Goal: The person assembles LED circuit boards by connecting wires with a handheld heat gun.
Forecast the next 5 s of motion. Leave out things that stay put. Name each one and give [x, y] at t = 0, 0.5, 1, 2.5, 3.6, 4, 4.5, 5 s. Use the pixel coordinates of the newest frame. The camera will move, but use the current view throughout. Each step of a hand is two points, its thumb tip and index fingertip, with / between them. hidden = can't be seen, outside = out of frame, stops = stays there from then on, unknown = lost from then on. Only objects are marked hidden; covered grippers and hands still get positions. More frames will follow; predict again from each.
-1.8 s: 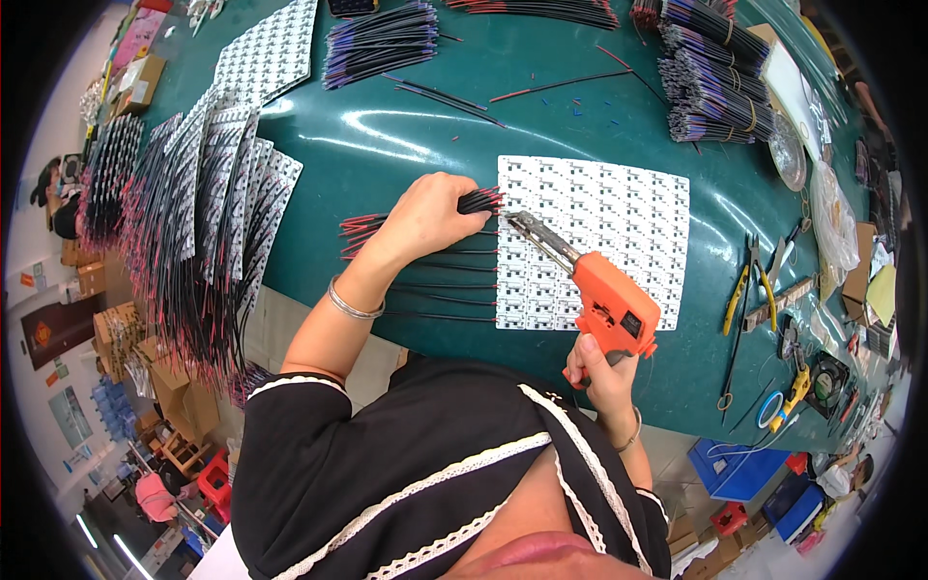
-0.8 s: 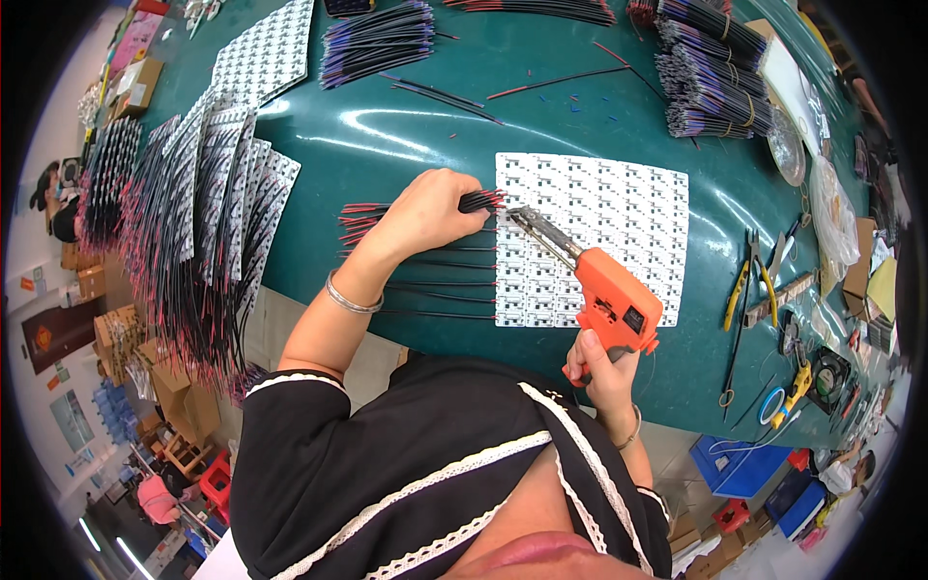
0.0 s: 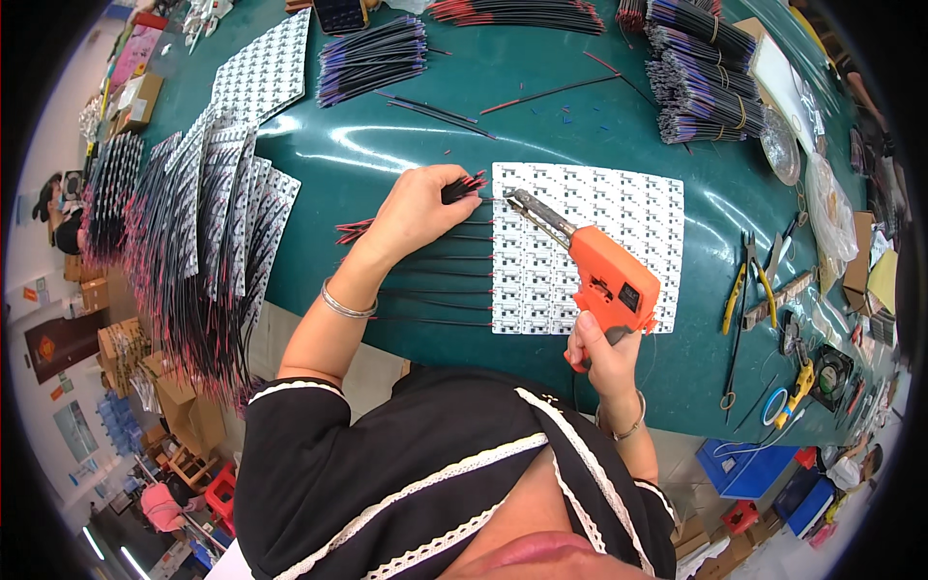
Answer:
orange soldering gun: [605, 270] [595, 271] [600, 275] [612, 245] [605, 250] [599, 256] [604, 255] [610, 253]
small bunch of black wires with red tips: [415, 209] [417, 211] [417, 205] [417, 196] [419, 193] [420, 187] stops
left hand: [473, 198]/[462, 193] [475, 203]/[462, 197] [476, 202]/[465, 193] [470, 182]/[461, 174] [477, 185]/[458, 183] [479, 188]/[466, 181] stops
right hand: [582, 312]/[577, 299] [576, 310]/[576, 312] [578, 315]/[575, 306] [590, 290]/[586, 277] [584, 294]/[578, 285] [577, 300]/[577, 295] [585, 297]/[578, 289] [587, 299]/[582, 300]

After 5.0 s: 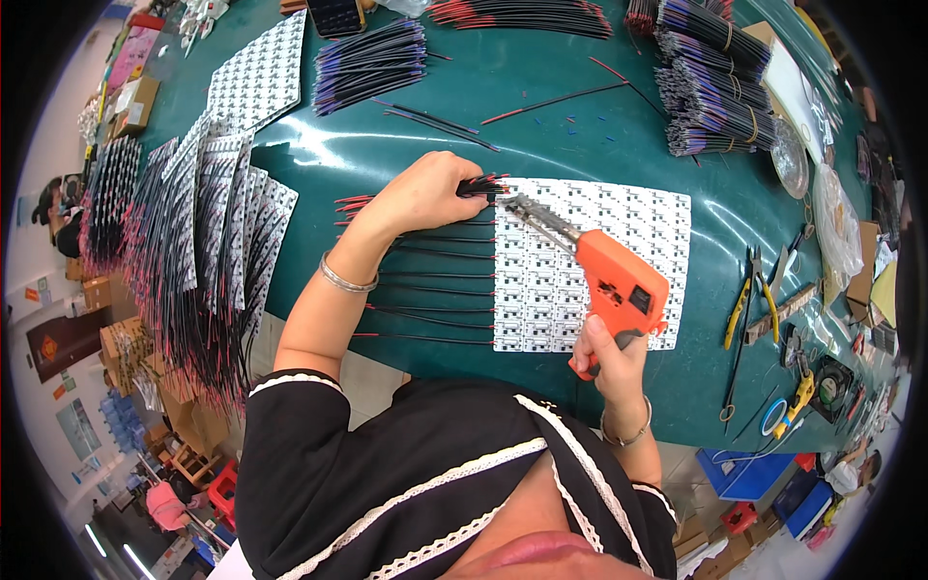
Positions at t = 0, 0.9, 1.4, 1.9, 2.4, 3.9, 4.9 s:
orange soldering gun: [613, 271] [632, 237] [607, 247] [609, 247] [604, 248] [638, 257] [627, 259]
left hand: [480, 200]/[468, 191] [472, 172]/[466, 162] [478, 185]/[461, 182] [476, 184]/[458, 182] unknown
right hand: [589, 318]/[584, 317] [606, 287]/[599, 264] [585, 294]/[585, 288] [586, 292]/[585, 287] [583, 291]/[581, 291] [615, 301]/[605, 281] [599, 302]/[593, 295]

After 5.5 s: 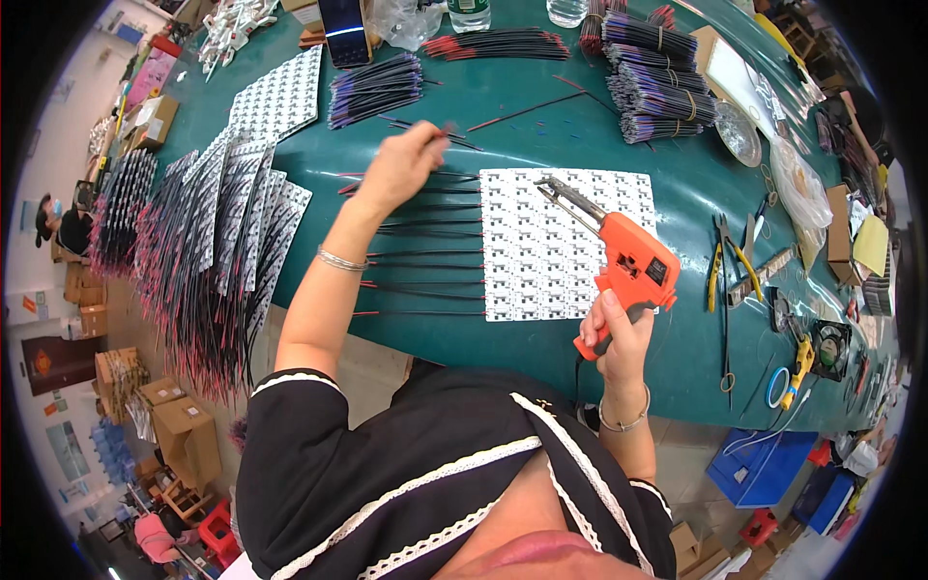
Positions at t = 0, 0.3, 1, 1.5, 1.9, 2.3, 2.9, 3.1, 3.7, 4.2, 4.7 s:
orange soldering gun: [629, 254] [649, 262] [656, 323] [614, 374] [604, 370] [598, 366] [604, 369] [609, 372] [613, 383] [601, 377] [619, 372]
small bunch of black wires with red tips: [397, 162] [288, 153] [411, 233] [441, 310] [448, 310] [450, 311] stops
left hand: [445, 144]/[437, 142] [278, 112]/[290, 110] [463, 224]/[465, 207] [492, 307]/[485, 299] [494, 306]/[491, 294] [497, 307]/[492, 297] [500, 309]/[493, 300] stops
right hand: [607, 291]/[600, 276] [625, 297]/[617, 284] [632, 363]/[627, 334] [594, 415]/[591, 402] [585, 410]/[585, 397] [581, 408]/[580, 400] [589, 409]/[586, 397] [590, 413]/[588, 403] [595, 419]/[593, 409] [585, 415]/[585, 406] [601, 410]/[595, 399]

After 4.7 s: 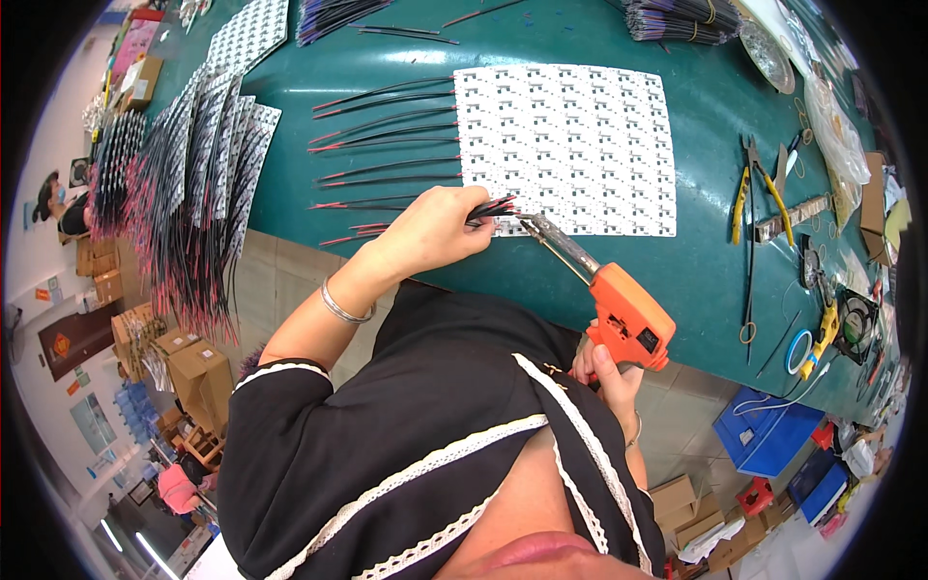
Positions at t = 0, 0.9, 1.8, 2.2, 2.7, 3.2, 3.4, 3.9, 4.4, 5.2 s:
orange soldering gun: [622, 302] [620, 285] [604, 287] [600, 285] [603, 287] [626, 282] [626, 278] [620, 269] [610, 272] [602, 270]
small bunch of black wires with red tips: [432, 222] [424, 190] [420, 215] [422, 214] [423, 199] [419, 197] [415, 174] [411, 183] [413, 198] [415, 202]
left hand: [488, 221]/[478, 213] [473, 177]/[466, 166] [480, 208]/[470, 200] [481, 207]/[468, 203] [482, 205]/[469, 199] [484, 203]/[472, 197] [478, 163]/[466, 154] [472, 172]/[464, 159] [478, 190]/[470, 177] [477, 192]/[467, 187]
right hand: [599, 346]/[593, 331] [593, 333]/[588, 312] [581, 334]/[582, 316] [578, 331]/[578, 320] [585, 333]/[580, 324] [602, 326]/[596, 312] [603, 323]/[598, 299] [596, 315]/[591, 292] [586, 321]/[583, 299] [579, 318]/[578, 298]

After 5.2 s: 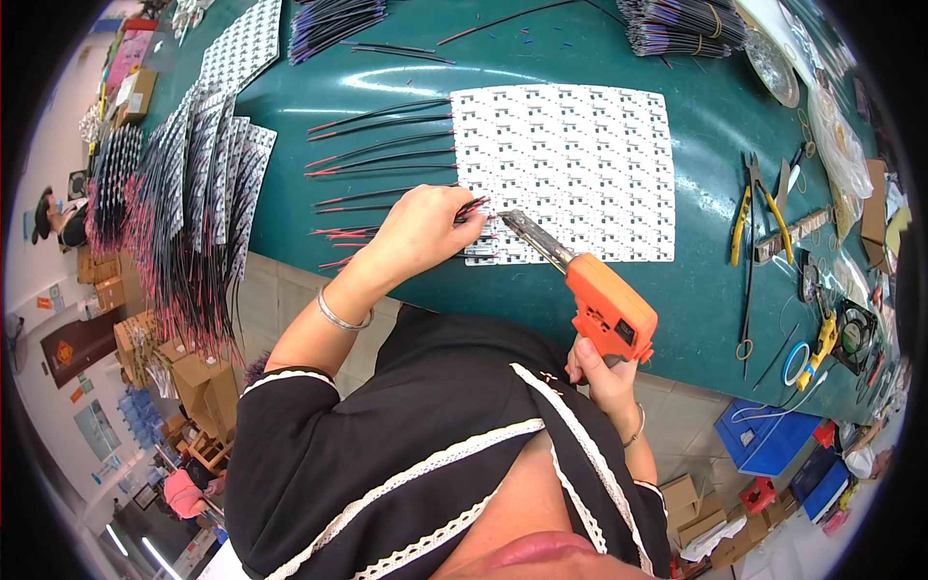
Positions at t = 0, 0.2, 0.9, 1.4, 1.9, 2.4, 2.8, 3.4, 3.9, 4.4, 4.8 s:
orange soldering gun: [600, 294] [598, 293] [601, 294] [600, 292] [627, 288] [651, 286] [651, 284] [650, 273] [642, 272] [623, 275] [612, 281]
small bunch of black wires with red tips: [415, 228] [415, 227] [413, 217] [416, 224] [416, 223] [202, 147] [318, 120] [266, 100] [298, 85] [401, 193] [413, 206]
left hand: [477, 217]/[467, 210] [477, 217]/[465, 211] [481, 216]/[464, 211] [481, 216]/[468, 214] [481, 215]/[465, 214] [153, 96]/[193, 71] [333, 63]/[322, 63] [242, 70]/[256, 61] [323, 44]/[335, 33] [454, 187]/[449, 171] [474, 196]/[468, 185]
right hand: [577, 342]/[576, 321] [576, 339]/[576, 317] [579, 340]/[579, 324] [578, 339]/[579, 321] [600, 336]/[595, 314] [622, 332]/[618, 306] [622, 330]/[618, 304] [622, 319]/[619, 295] [609, 320]/[607, 288] [594, 326]/[593, 290] [587, 332]/[583, 304]

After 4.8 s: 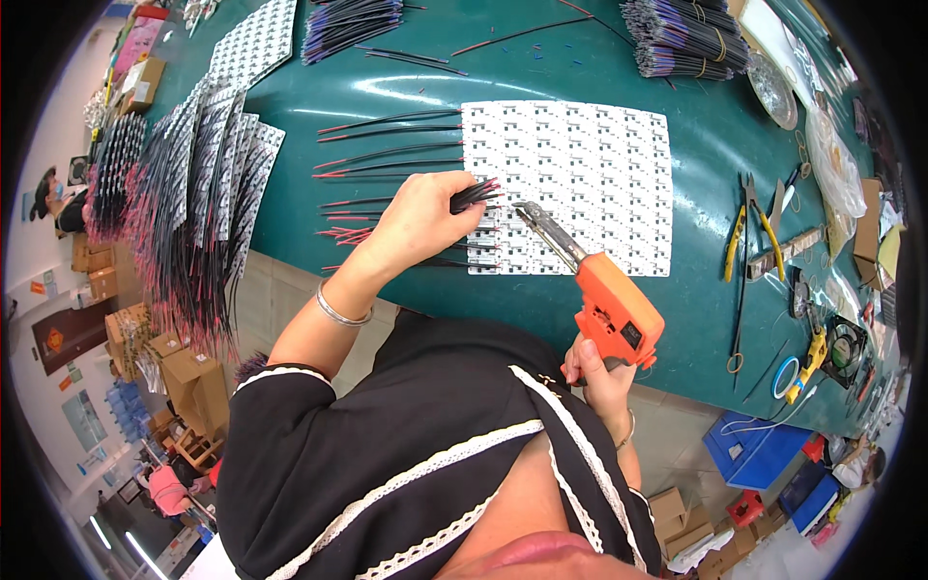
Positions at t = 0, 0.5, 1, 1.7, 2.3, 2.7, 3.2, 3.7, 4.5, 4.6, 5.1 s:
orange soldering gun: [609, 294] [600, 289] [606, 291] [598, 292] [596, 289] [617, 286] [614, 276] [607, 273] stops
small bunch of black wires with red tips: [419, 213] [423, 212] [424, 212] [424, 209] [426, 215] [425, 212] [420, 202] [422, 200] [425, 200] [426, 199] [421, 194]
right hand: [584, 342]/[580, 316] [576, 333]/[575, 319] [581, 334]/[578, 318] [575, 337]/[572, 332] [573, 333]/[572, 324] [590, 332]/[586, 309] [588, 325]/[583, 302] [583, 320]/[579, 301] stops

